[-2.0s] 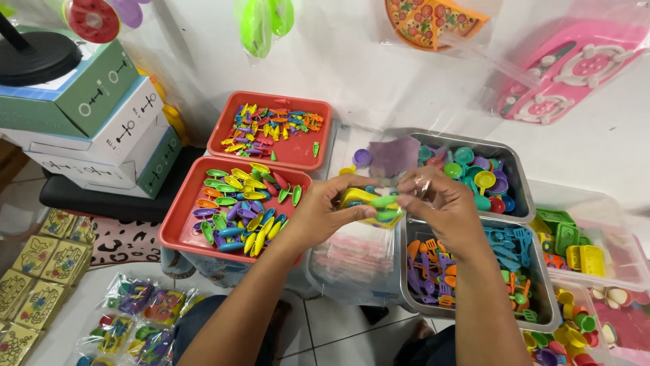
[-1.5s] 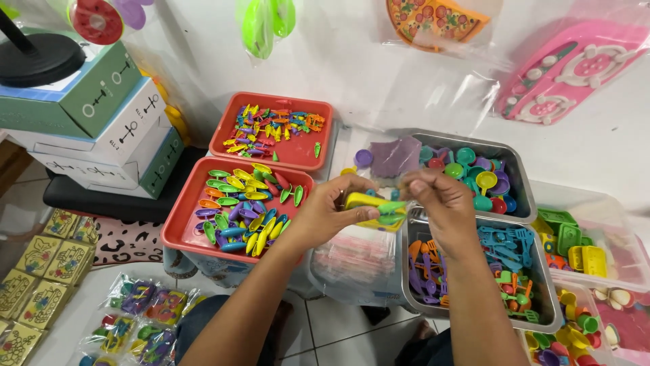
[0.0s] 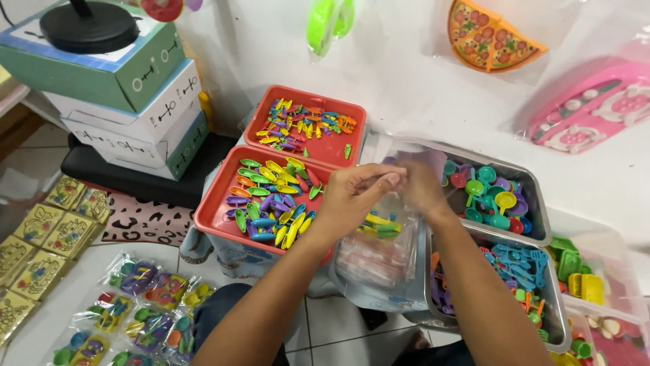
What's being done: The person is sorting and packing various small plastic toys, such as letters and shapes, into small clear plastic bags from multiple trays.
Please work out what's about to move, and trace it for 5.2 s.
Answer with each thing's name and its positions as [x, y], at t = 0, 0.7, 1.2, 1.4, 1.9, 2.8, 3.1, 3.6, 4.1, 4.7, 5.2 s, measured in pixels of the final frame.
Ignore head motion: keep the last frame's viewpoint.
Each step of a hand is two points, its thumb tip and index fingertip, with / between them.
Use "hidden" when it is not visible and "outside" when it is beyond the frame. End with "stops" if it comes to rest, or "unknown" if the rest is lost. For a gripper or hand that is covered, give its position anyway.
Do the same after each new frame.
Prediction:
clear plastic bag with small toys: [380, 216] [372, 218] [370, 220] [370, 221] [379, 224] [404, 226] [409, 236] [406, 239] [364, 184] [366, 195] [382, 212]
yellow toy cup: hidden [430, 146] [388, 174] [384, 177] [386, 182] [419, 200] [410, 238] [406, 224] [360, 172] [354, 180] [376, 201]
purple toy frying pan: [390, 162] [390, 162] [390, 162] [390, 162] [390, 162] [390, 162] [390, 162] [390, 162] [392, 167] [405, 137] [560, 116]
left hand: [395, 178]/[403, 171] [391, 186]/[398, 175] [397, 196]/[401, 178] [401, 198]/[402, 185] [400, 197]/[408, 178] [423, 222]/[425, 188] [428, 230]/[432, 194] [414, 244]/[424, 223] [373, 188]/[376, 161] [374, 199]/[379, 172] [382, 219]/[394, 198]
right hand: [393, 181]/[391, 170] [452, 149]/[465, 133] [413, 170]/[414, 157] [407, 172]/[410, 167] [405, 186]/[444, 142] [452, 198]/[456, 194] [454, 199]/[460, 192] [497, 192]/[494, 173] [411, 173]/[414, 169] [414, 163]/[414, 151] [598, 142]/[628, 129]

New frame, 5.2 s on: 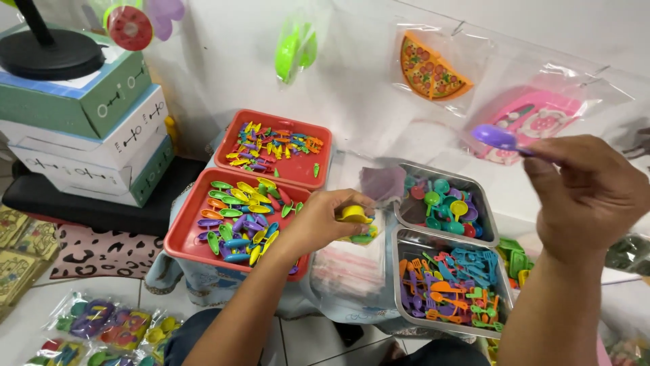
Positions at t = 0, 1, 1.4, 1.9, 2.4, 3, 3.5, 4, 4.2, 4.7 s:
clear plastic bag with small toys: [359, 226] [371, 237] [383, 239] [383, 234] [385, 237] [390, 229] [383, 229] [382, 229] [383, 230] [386, 222]
yellow toy cup: [353, 215] [367, 223] [376, 229] [377, 219] [376, 223] [379, 223] [374, 227] [372, 225] [371, 226] [377, 219]
purple toy frying pan: [497, 137] [395, 225] [397, 234] [394, 225] [395, 234] [398, 232] [393, 232] [389, 232] [390, 234] [396, 223]
left hand: [359, 232]/[369, 212] [378, 242]/[387, 215] [388, 245]/[392, 213] [386, 235]/[387, 212] [390, 235]/[390, 215] [381, 205]/[389, 203] [375, 211]/[369, 188] [372, 213]/[365, 176] [373, 213]/[369, 182] [375, 212]/[376, 205]
right hand: [525, 157]/[544, 146] [439, 195]/[439, 179] [400, 222]/[403, 213] [396, 227]/[403, 212] [405, 220]/[404, 217] [415, 217]/[410, 216] [410, 217]/[412, 205] [406, 223]/[413, 203] [407, 224]/[411, 206] [410, 219]/[412, 213]

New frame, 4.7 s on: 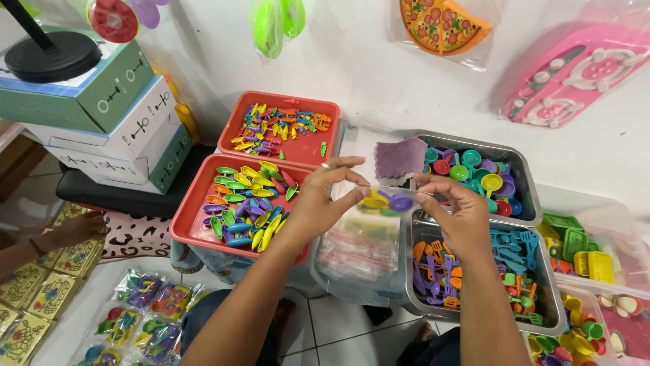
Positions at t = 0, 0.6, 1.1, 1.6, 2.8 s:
clear plastic bag with small toys: [384, 202] [403, 208] [395, 193] [396, 182] [373, 167]
yellow toy cup: [373, 200] [388, 198] [383, 184] [383, 176] [354, 159]
purple toy frying pan: [400, 202] [420, 198] [411, 184] [407, 177] [386, 160]
left hand: [367, 193]/[368, 184] [388, 218]/[391, 197] [385, 205]/[389, 189] [390, 217]/[385, 192] [361, 198]/[357, 168]
right hand: [415, 198]/[417, 190] [463, 183]/[446, 163] [400, 208]/[407, 188] [397, 211]/[404, 204] [420, 205]/[412, 168]

